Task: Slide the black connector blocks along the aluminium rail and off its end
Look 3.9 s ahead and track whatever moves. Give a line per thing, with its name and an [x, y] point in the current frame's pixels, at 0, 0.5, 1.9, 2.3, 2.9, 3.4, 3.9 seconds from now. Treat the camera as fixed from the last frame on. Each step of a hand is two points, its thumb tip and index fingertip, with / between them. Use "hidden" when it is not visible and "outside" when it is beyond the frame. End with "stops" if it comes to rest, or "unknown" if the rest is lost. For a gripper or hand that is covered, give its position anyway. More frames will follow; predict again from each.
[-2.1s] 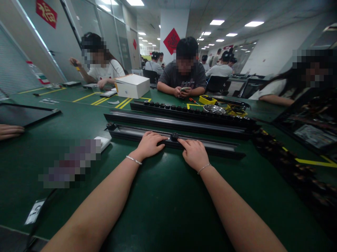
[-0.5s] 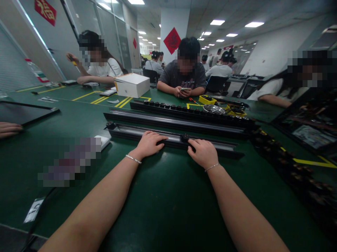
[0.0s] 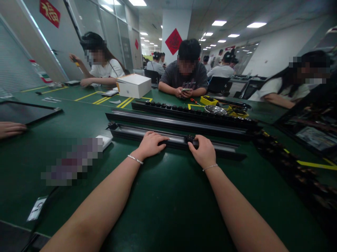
black connector block: [191, 140] [192, 140] [204, 142] [205, 142] [214, 143] [219, 143] [223, 144]
right hand: [190, 142]/[193, 137] [191, 140]/[191, 137] [201, 141]/[203, 140] [203, 142]/[205, 141] [210, 144]/[214, 141] [215, 144]/[218, 141] [219, 145]/[223, 142]

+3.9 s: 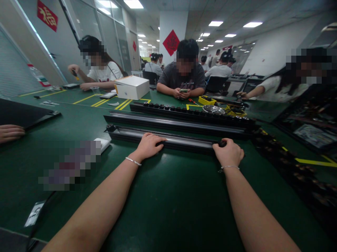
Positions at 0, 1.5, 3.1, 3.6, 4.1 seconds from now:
black connector block: [222, 143] [238, 145] [311, 188] hidden hidden
left hand: [162, 145]/[166, 140] [163, 145]/[166, 140] [163, 144]/[166, 140] [161, 144]/[165, 140] [157, 138]/[160, 136]
right hand: [217, 145]/[221, 142] [230, 146]/[238, 143] [296, 183]/[304, 177] unknown

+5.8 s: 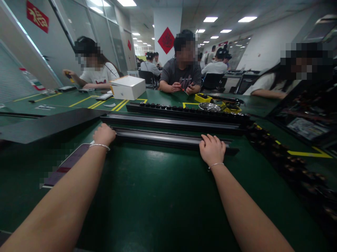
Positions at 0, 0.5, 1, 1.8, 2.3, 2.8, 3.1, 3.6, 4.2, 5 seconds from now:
black connector block: hidden hidden hidden [113, 130] [118, 131] [124, 130] [128, 130] [131, 132] [134, 132] [134, 132]
left hand: [114, 130]/[105, 128] [113, 130]/[105, 127] [114, 131]/[105, 127] [114, 126]/[109, 131] [117, 118]/[117, 126] unknown

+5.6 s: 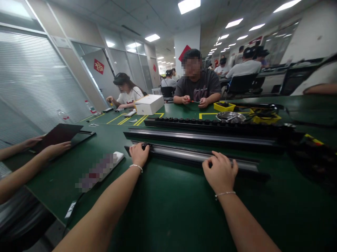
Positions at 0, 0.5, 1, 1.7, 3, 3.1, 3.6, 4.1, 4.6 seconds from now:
black connector block: [145, 147] [147, 147] [153, 147] [155, 148] [155, 147] [156, 148] [159, 148] [159, 148] [162, 148]
left hand: [147, 146]/[145, 145] [150, 146]/[147, 146] [154, 148]/[152, 147] [155, 149]/[153, 147] [156, 149]/[154, 146] [156, 149]/[154, 147] [158, 150]/[157, 147] [158, 150]/[158, 147] [159, 151]/[160, 148]

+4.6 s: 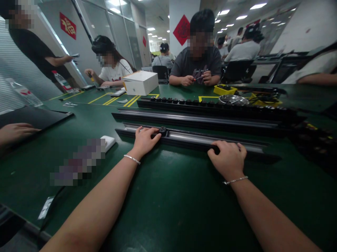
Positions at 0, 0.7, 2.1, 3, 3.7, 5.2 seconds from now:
black connector block: [163, 132] [164, 132] [167, 132] [169, 132] [171, 132] [173, 133]
left hand: [159, 134]/[160, 132] [159, 134]/[159, 135] [161, 136]/[162, 133] [162, 136]/[164, 133] [163, 137]/[166, 134] [167, 141]/[170, 134]

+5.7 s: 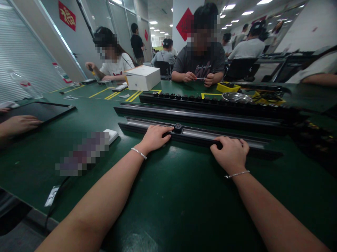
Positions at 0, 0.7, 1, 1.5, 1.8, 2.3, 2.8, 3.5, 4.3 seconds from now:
black connector block: [178, 128] [180, 128] [180, 128] [182, 129] [182, 128] [182, 128] [183, 129] [186, 129] [186, 130]
left hand: [170, 135]/[174, 129] [171, 138]/[175, 129] [172, 139]/[175, 132] [172, 140]/[177, 131] [173, 141]/[178, 132] [173, 139]/[178, 132] [173, 140]/[178, 132] stops

